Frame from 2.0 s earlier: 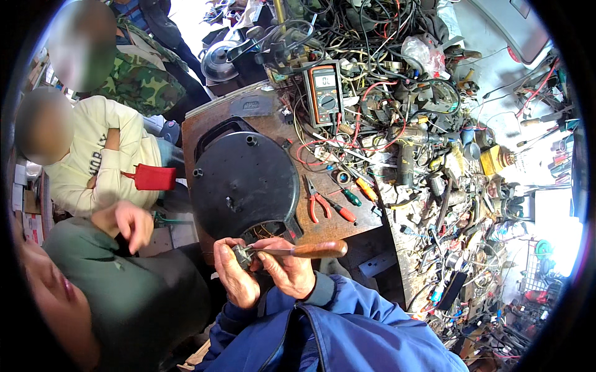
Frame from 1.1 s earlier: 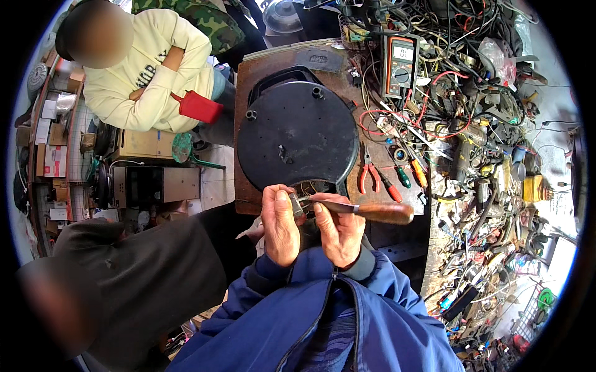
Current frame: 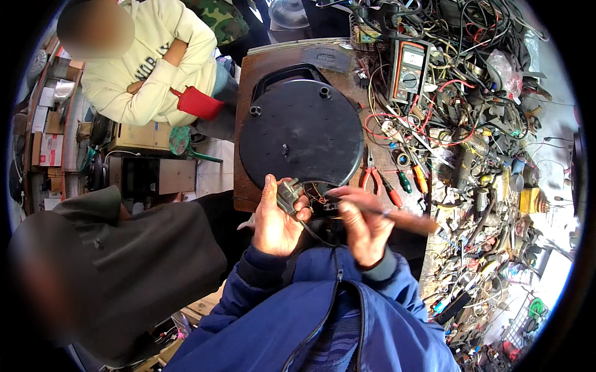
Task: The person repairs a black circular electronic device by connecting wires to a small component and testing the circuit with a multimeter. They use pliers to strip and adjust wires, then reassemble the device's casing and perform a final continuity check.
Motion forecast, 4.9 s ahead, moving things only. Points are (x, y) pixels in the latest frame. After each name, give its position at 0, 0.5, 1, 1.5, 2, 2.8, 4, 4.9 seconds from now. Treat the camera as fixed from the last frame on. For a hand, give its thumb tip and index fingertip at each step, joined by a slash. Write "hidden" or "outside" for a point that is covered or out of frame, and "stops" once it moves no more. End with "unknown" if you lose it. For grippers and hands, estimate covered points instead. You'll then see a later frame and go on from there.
dark power plug with cord: (289, 195) (290, 200) (292, 203) (289, 206) (288, 209) (293, 206) (287, 211) (288, 214)
wooden-handled knife: (387, 215) (363, 214) (361, 216) (358, 215) (355, 220) (341, 256) (362, 218) (357, 238)
left hand: (265, 177)/(289, 182) (267, 181)/(293, 185) (271, 183)/(292, 187) (266, 187)/(290, 190) (267, 188)/(290, 192) (266, 188)/(292, 191) (263, 174)/(292, 201) (274, 174)/(295, 207)
right hand: (344, 206)/(341, 196) (319, 207)/(316, 195) (314, 211)/(312, 203) (313, 213)/(313, 204) (311, 218)/(310, 212) (310, 226)/(319, 217) (310, 232)/(310, 224) (306, 242)/(307, 235)

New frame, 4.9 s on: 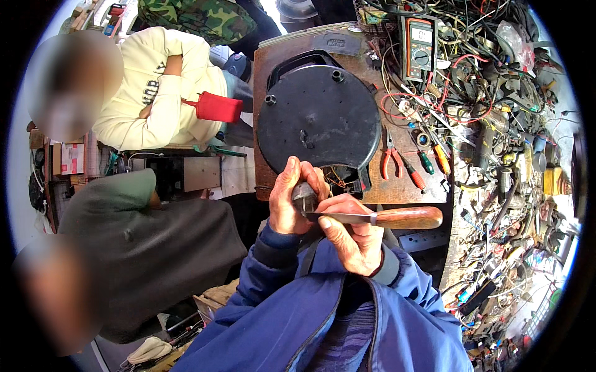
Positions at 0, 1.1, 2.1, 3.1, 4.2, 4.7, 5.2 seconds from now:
black round electric griddle: (319, 122) (319, 122) (319, 122) (319, 122) (317, 124) (313, 119) (275, 73)
dark power plug with cord: (303, 195) (305, 204) (397, 226) (457, 124) hidden hidden hidden
wooden-handled knife: (374, 219) (354, 225) (424, 155) stops
left hand: (286, 156)/(310, 188) (301, 163)/(312, 196) (370, 252)/(366, 232) (263, 164)/(261, 163) (271, 129)/(278, 135) (271, 124)/(278, 124) (231, 106)/(225, 78)
right hand: (321, 222)/(321, 215) (314, 243)/(310, 238) (393, 234)/(395, 220) (451, 129)/(462, 129) (364, 112)/(374, 112) (357, 107)/(362, 103) (342, 90)/(345, 57)

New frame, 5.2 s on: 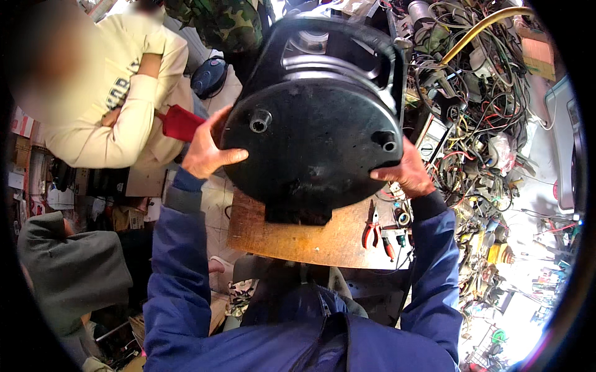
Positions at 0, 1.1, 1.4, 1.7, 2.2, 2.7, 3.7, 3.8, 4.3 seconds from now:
black round electric griddle: (313, 135) (294, 196) stops
dark power plug with cord: hidden hidden hidden hidden (407, 215) (401, 112) (399, 104) (402, 103) (406, 99)
left hand: (248, 155)/(238, 106) (229, 208)/(226, 197) (206, 234)/(200, 217) (237, 254)/(237, 241) (270, 257)/(274, 252) (218, 258)/(218, 253) (222, 255)/(222, 249) (219, 256)/(220, 250) (233, 260)/(229, 251)
right hand: (371, 176)/(379, 139) (353, 226)/(357, 212) (373, 267)/(378, 262) (415, 239)/(424, 241) (396, 227)/(393, 219) (395, 115)/(400, 121) (394, 109)/(401, 115) (395, 109)/(402, 116) (397, 130)/(402, 132)

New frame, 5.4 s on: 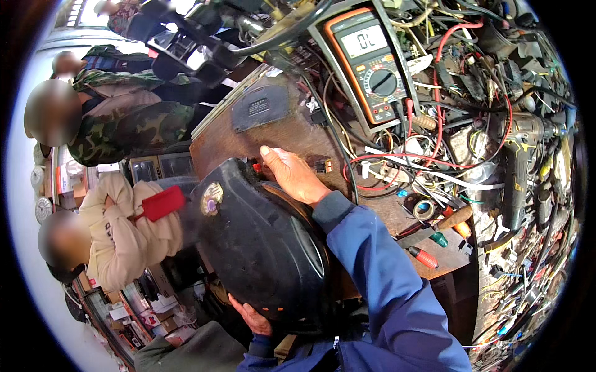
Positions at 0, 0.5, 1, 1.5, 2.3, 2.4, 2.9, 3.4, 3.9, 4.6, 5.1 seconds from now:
black round electric griddle: (261, 246) (267, 248) (267, 250) (273, 245) (271, 248) stops
left hand: (243, 305)/(231, 291) (253, 299)/(234, 290) stops
right hand: (265, 149)/(269, 156) (261, 139)/(268, 144) (254, 138)/(260, 152) (265, 134)/(283, 142) (266, 136)/(276, 140) (265, 135)/(272, 142) (255, 139)/(264, 150) (260, 140)/(274, 147) (255, 142)/(262, 153) stops

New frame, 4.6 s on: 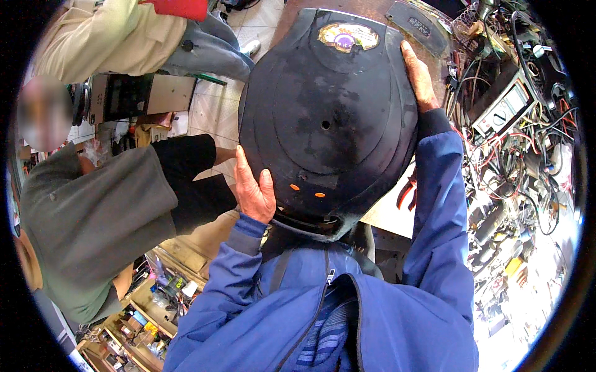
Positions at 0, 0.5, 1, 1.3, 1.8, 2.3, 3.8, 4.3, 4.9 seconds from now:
black round electric griddle: (327, 126) (326, 126) (321, 125) (318, 120) (312, 120) (317, 121) (324, 127) stops
left hand: (267, 170)/(238, 147) (266, 170)/(238, 147) (262, 169)/(236, 148) (256, 168)/(233, 146) (254, 168)/(233, 146) (261, 170)/(236, 149) stops
right hand: (403, 44)/(386, 50) (402, 44)/(387, 51) (396, 48)/(381, 57) (398, 53)/(386, 61) (453, 136)/(455, 136) (472, 46)/(475, 60) (385, 52)/(375, 60) (385, 51)/(384, 50) (386, 49)/(385, 46)

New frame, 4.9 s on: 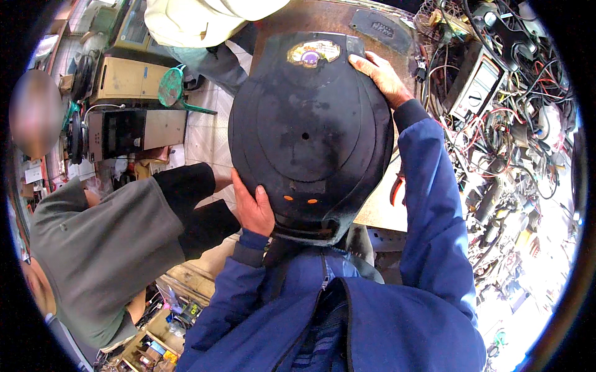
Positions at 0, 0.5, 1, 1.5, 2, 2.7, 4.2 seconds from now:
dark power plug with cord: hidden hidden (441, 35) (468, 101) (395, 248) (40, 250) (349, 229)
red-handled pliers: (397, 186) (397, 186) (397, 186) (397, 186) (397, 186) (413, 188) (500, 184)
left hand: (259, 188)/(233, 170) (257, 188)/(232, 170) (256, 190)/(230, 173) (255, 189)/(231, 172) (386, 250)/(398, 209) (49, 252)/(47, 214) (340, 245)/(346, 193)
right hand: (351, 57)/(352, 54) (351, 60)/(354, 60) (433, 35)/(443, 47) (454, 106)/(452, 99) (392, 256)/(400, 221) (442, 220)/(439, 215) (490, 224)/(492, 215)

